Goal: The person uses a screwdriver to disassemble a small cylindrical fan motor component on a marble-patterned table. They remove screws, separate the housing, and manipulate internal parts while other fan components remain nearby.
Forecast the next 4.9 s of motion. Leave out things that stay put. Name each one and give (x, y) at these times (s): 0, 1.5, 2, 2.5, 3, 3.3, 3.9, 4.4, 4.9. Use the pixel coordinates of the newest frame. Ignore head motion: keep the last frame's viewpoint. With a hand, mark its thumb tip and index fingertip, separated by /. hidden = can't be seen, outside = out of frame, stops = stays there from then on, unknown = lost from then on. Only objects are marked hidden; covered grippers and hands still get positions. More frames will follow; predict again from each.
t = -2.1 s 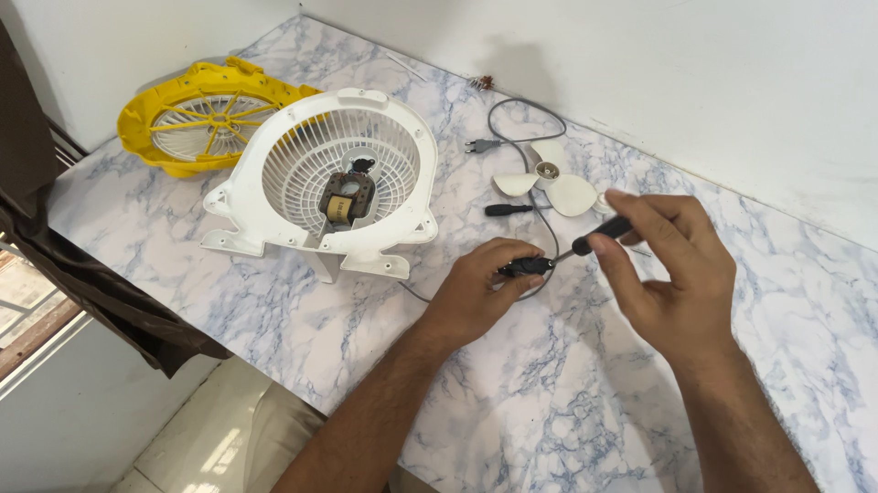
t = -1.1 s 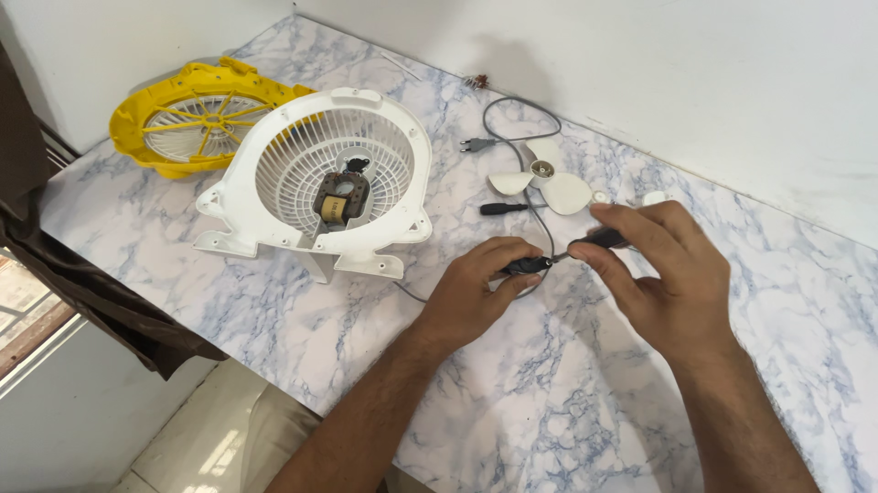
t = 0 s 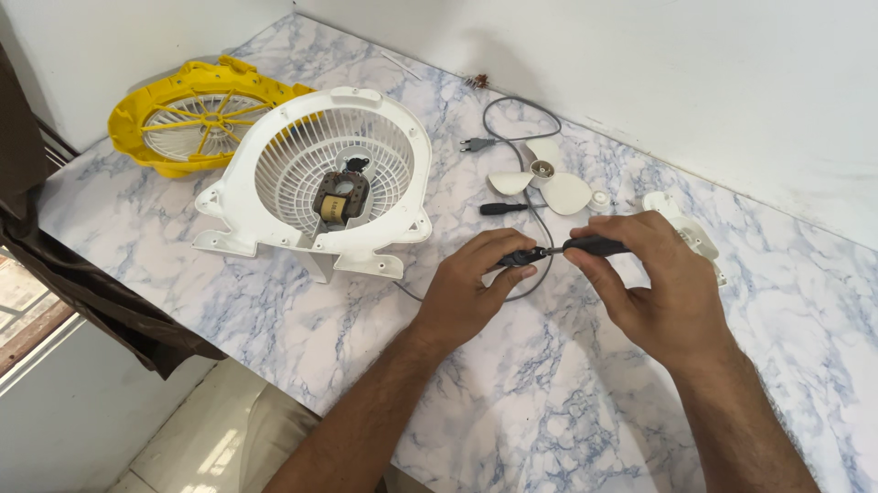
black and silver motor rotor assembly: (521, 257) (496, 224) (473, 229) (465, 228) stops
black-handled screwdriver with metal shaft: (584, 245) (574, 213) (564, 237) (543, 254) (544, 255) (542, 255) (544, 248) (535, 245) (536, 257)
left hand: (533, 272)/(530, 245) (501, 240)/(489, 200) (492, 251)/(482, 199) (478, 223)/(472, 204) (469, 218)/(465, 208) (476, 221)/(469, 209) (473, 221)/(467, 209) (470, 221)/(465, 207) (483, 228)/(477, 211)
right hand: (575, 260)/(592, 223) (586, 229)/(583, 201) (560, 247)/(559, 231) (541, 260)/(551, 261) (540, 262)/(553, 261) (544, 264)/(549, 257) (547, 257)/(555, 243) (548, 262)/(545, 232) (545, 262)/(528, 272)

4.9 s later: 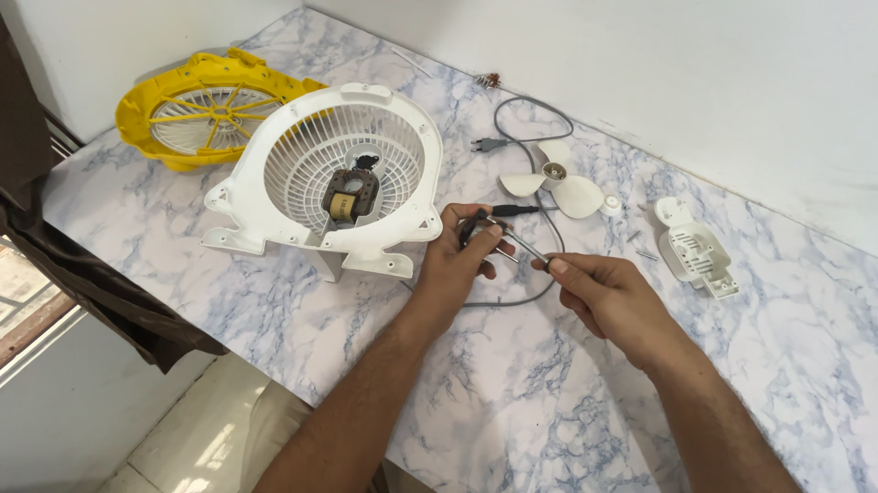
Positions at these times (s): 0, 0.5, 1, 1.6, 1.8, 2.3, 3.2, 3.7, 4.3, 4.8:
black and silver motor rotor assembly: (475, 231) (483, 236) (478, 240) (478, 239) (480, 241) (481, 243) stops
black-handled screwdriver with metal shaft: (546, 260) (560, 256) (553, 261) (548, 261) (545, 266) (551, 268) (544, 268) (540, 279) (537, 277) (546, 283)
left hand: (493, 230)/(487, 212) (512, 244)/(502, 204) (499, 244)/(493, 211) (501, 244)/(500, 210) (504, 245)/(504, 210) (502, 248)/(503, 215) (504, 252)/(506, 215) (511, 256)/(514, 220) (511, 257)/(514, 222) (508, 254)/(510, 215)
right hand: (555, 266)/(537, 275) (545, 265)/(554, 240) (542, 271)/(546, 246) (543, 273)/(539, 246) (554, 264)/(532, 271) (555, 281)/(528, 247) (538, 280)/(526, 248) (544, 282)/(526, 267) (535, 279)/(533, 269) (530, 290)/(530, 263)

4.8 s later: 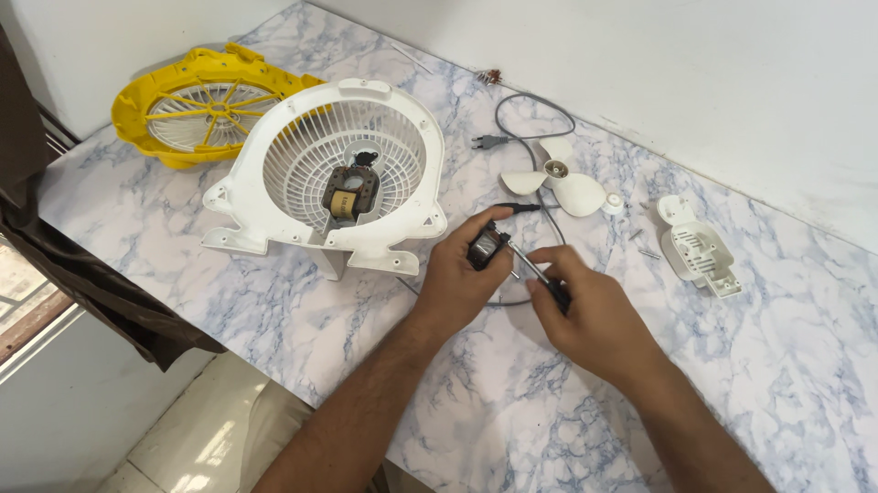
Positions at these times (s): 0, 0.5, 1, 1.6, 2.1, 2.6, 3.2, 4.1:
black and silver motor rotor assembly: (486, 245) (485, 246) (486, 246) (492, 253) (491, 251) (494, 256) (507, 244) (502, 241)
black-handled screwdriver with metal shaft: (547, 282) (538, 278) (528, 258) (552, 302) (529, 265) (550, 294) (584, 270) (558, 285)
left hand: (509, 253)/(512, 214) (508, 254)/(509, 215) (507, 255)/(508, 213) (513, 262)/(517, 219) (515, 257)/(492, 222) (517, 270)/(501, 233) (520, 258)/(515, 234) (518, 249)/(517, 217)
right hand: (531, 289)/(532, 262) (541, 277)/(523, 264) (534, 280)/(536, 250) (543, 277)/(528, 282) (537, 278)/(537, 256) (546, 277)/(531, 281) (546, 259)/(544, 267) (525, 277)/(523, 267)

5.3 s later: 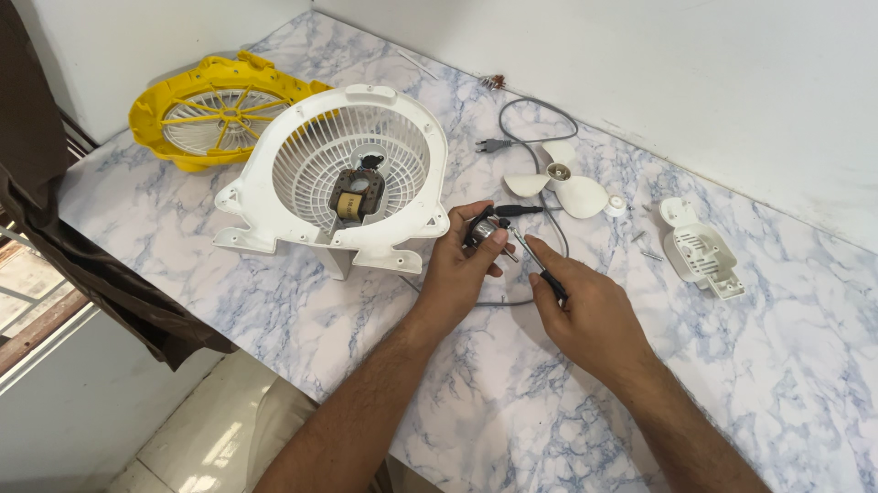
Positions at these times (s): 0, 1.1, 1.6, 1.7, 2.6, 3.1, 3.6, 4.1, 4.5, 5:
black and silver motor rotor assembly: (486, 230) (486, 231) (486, 237) (485, 237) (491, 238) (495, 241) (495, 243) (498, 244) (502, 243) (505, 249)
black-handled screwdriver with metal shaft: (547, 277) (536, 255) (545, 285) (545, 285) (550, 282) (535, 272) (534, 258) (551, 302) (536, 261) (549, 299)
left hand: (501, 232)/(493, 208) (486, 221)/(492, 206) (489, 226)/(496, 216) (491, 227)/(496, 218) (498, 233)/(503, 220) (498, 235)/(504, 220) (504, 236)/(506, 218) (505, 242)/(511, 226) (509, 242)/(512, 225) (513, 245)/(517, 230)
right hand: (533, 282)/(530, 238) (541, 275)/(549, 245) (544, 269)/(524, 268) (551, 267)/(526, 269) (532, 284)/(537, 272) (533, 272)/(526, 268) (558, 275)/(548, 244) (546, 281)/(516, 277) (544, 273)/(545, 252) (540, 279)/(513, 269)

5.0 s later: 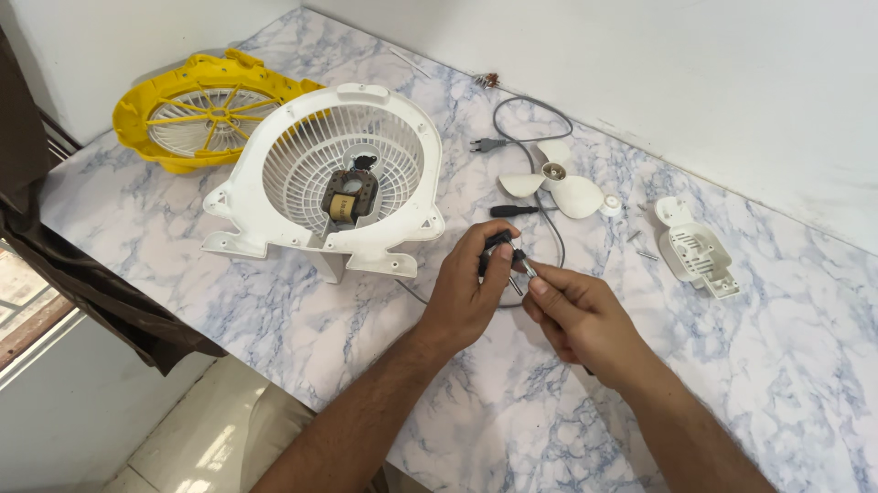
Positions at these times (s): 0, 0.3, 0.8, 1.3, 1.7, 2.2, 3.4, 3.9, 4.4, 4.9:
black and silver motor rotor assembly: (502, 252) (507, 254) (505, 243) (521, 257) (525, 264) (517, 268) (524, 260) stops
black-handled screwdriver with metal shaft: (546, 301) (548, 300) (585, 271) (576, 277) (578, 275) (568, 278) (582, 282) stops
left hand: (510, 248)/(514, 232) (505, 250)/(519, 235) (519, 262)/(502, 211) (517, 274)/(529, 246) (468, 268)/(505, 225) (474, 277)/(485, 256) (516, 283)/(509, 245) (516, 282)/(509, 239) (516, 282)/(508, 234) (516, 283)/(508, 231)
right hand: (537, 281)/(510, 271) (530, 274)/(513, 254) (543, 263)/(548, 227) (531, 273)/(535, 236) (539, 279)/(541, 251) (532, 283)/(533, 254) (544, 280)/(549, 237) stops

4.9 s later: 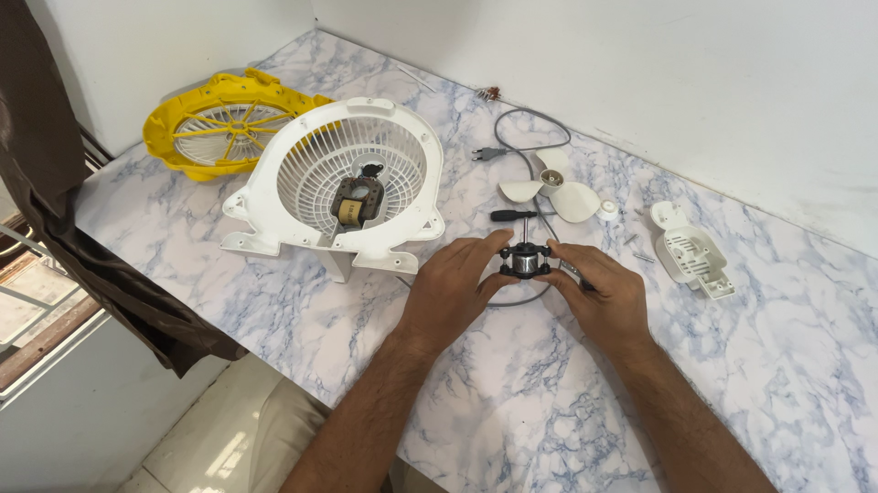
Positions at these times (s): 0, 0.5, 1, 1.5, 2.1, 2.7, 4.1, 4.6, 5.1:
black and silver motor rotor assembly: (525, 260) (529, 258) (529, 257) (529, 257) (534, 257) (533, 259) (532, 256) (512, 247) (521, 263)
black-handled screwdriver with metal shaft: (582, 281) (585, 279) (587, 281) (587, 282) (590, 282) (589, 282) (586, 280) (605, 266) (591, 275)
left hand: (516, 281)/(507, 231) (518, 276)/(509, 237) (518, 276)/(510, 232) (518, 276)/(503, 243) (518, 276)/(507, 242) (517, 277)/(506, 243) (520, 273)/(511, 233) (518, 267)/(514, 214) (536, 289)/(530, 226)
right hand: (545, 278)/(550, 244) (544, 277)/(558, 234) (550, 274)/(562, 245) (547, 276)/(562, 241) (549, 275)/(565, 241) (549, 276)/(564, 241) (546, 276)/(556, 246) (568, 254)/(580, 225) (555, 266)/(556, 253)

